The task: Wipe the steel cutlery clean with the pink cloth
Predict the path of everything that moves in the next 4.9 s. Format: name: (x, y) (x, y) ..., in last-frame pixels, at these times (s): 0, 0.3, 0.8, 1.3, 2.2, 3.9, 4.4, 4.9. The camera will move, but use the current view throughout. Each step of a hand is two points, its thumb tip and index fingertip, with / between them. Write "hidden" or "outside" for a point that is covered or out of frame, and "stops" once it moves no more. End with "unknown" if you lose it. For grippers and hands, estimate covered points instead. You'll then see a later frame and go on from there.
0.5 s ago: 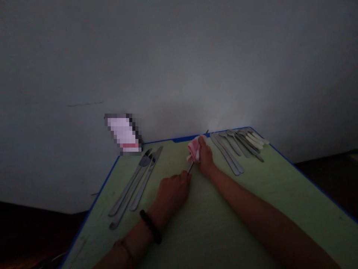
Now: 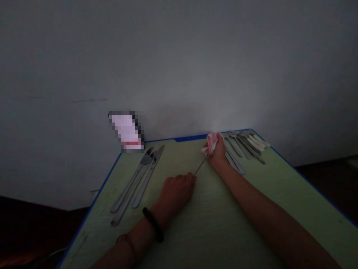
pink and white cloth: (211, 144) (207, 146) (208, 143) (206, 145) (203, 147) hidden (196, 161) (189, 158)
steel table knife: (202, 164) (199, 164) (200, 163) (199, 163) (197, 163) (199, 160) (170, 144) (205, 151)
left hand: (194, 180)/(190, 182) (193, 178)/(189, 182) (193, 177)/(188, 181) (192, 178)/(188, 181) (192, 177)/(188, 180) (193, 176)/(189, 191) (173, 165)/(176, 179) (199, 177)/(198, 180)
right hand: (217, 135)/(211, 138) (213, 136)/(204, 142) (215, 134)/(208, 140) (215, 135)/(204, 143) (211, 136)/(199, 147) unknown

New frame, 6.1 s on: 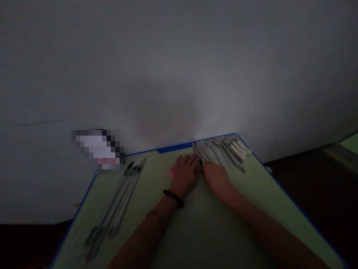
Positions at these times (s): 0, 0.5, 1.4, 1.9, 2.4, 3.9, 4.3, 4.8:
pink and white cloth: (171, 173) (171, 173) (167, 168) stops
steel table knife: (129, 197) (129, 197) (130, 181) (140, 188) (136, 187) (149, 173) (151, 174) (147, 172)
left hand: (199, 168)/(201, 158) (198, 168)/(197, 157) (141, 190)/(140, 189) (156, 195)/(152, 187) (144, 191)/(142, 186) (155, 172)/(157, 172) (158, 173)/(160, 176) (161, 171)/(155, 175)
right hand: (206, 168)/(206, 169) (205, 169)/(205, 168) (174, 165)/(173, 158) (174, 166)/(174, 161) (173, 166)/(174, 161) (178, 163)/(176, 157) (176, 161)/(178, 160) (177, 160)/(179, 158)

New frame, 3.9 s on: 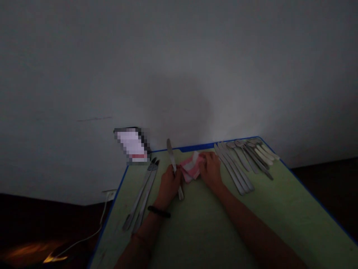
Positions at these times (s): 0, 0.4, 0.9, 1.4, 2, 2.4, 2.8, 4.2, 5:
pink and white cloth: (191, 167) (193, 166) (191, 165) (191, 162) (190, 162) (200, 155) (197, 159) (204, 168) (202, 171)
steel table knife: (175, 170) (177, 171) (174, 169) (174, 168) (175, 169) (182, 169) (186, 172) (200, 179) (198, 179)
left hand: (180, 170)/(181, 169) (183, 170)/(184, 174) (185, 169)/(179, 172) (185, 171)/(180, 172) (185, 173)/(180, 173) (185, 171)/(187, 177) (189, 172)/(191, 178) (193, 192)/(194, 196) (195, 197)/(194, 196)
right hand: (201, 163)/(199, 156) (200, 161)/(202, 160) (201, 160)/(202, 157) (199, 167)/(199, 153) (197, 163)/(201, 154) (200, 161)/(198, 157) (201, 158)/(198, 157) (206, 161)/(200, 161) (204, 167)/(198, 164)

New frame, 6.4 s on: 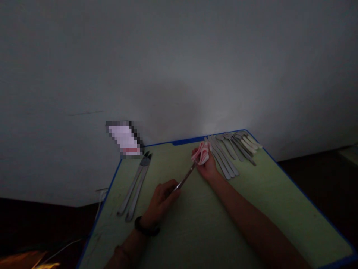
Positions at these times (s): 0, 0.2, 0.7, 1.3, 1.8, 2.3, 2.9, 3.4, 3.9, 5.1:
pink and white cloth: (201, 153) (200, 153) (197, 154) (203, 153) (185, 163) (207, 147) (185, 164) (208, 147) (190, 158) (192, 160)
steel table knife: (191, 169) (185, 168) (185, 170) (190, 169) (184, 166) (193, 168) (184, 164) (196, 165) (188, 168) (189, 167)
left hand: (181, 190)/(177, 197) (173, 179)/(174, 187) (178, 180)/(177, 190) (176, 185)/(173, 196) (180, 180)/(179, 188) (181, 186)/(174, 198) (178, 178)/(174, 190) (185, 183)/(185, 177) (183, 182)/(183, 179) (183, 185)/(187, 192)
right hand: (208, 144)/(201, 148) (206, 144)/(200, 146) (204, 145)/(196, 148) (209, 143)/(202, 146) (190, 155)/(179, 163) (215, 139)/(204, 141) (188, 155)/(178, 163) (214, 138)/(204, 142) (199, 147)/(190, 155) (198, 152)/(187, 161)

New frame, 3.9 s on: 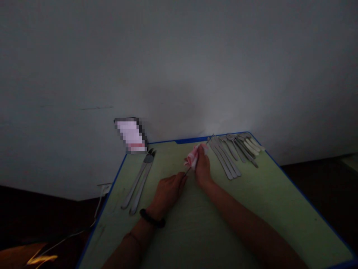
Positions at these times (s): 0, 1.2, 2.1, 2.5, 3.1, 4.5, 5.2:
pink and white cloth: (194, 157) (196, 159) (185, 167) (206, 149) (202, 150) (201, 158) (195, 158)
steel table knife: (191, 167) (192, 166) (191, 159) (200, 160) (193, 165) (191, 168) (190, 166)
left hand: (186, 179)/(186, 177) (186, 183)/(190, 190) (184, 175)/(181, 187) (187, 180)/(187, 191) (186, 178)/(186, 186) (186, 177)/(183, 184) (185, 174)/(181, 187)
right hand: (203, 146)/(193, 153) (201, 151)/(190, 159) (189, 159)/(178, 165) (213, 142)/(201, 145) (208, 142)/(196, 146) (208, 151)/(193, 161) (202, 150)/(191, 159)

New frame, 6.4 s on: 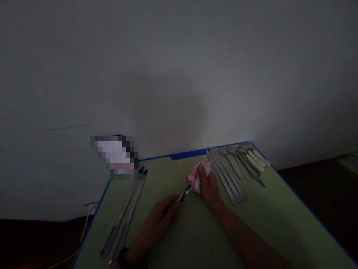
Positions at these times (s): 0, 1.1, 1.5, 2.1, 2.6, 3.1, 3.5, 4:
left hand: (179, 204)/(184, 199) (179, 204)/(185, 201) (180, 204)/(185, 202) (180, 204)/(185, 203) (180, 204)/(185, 205) (181, 204)/(184, 205) stops

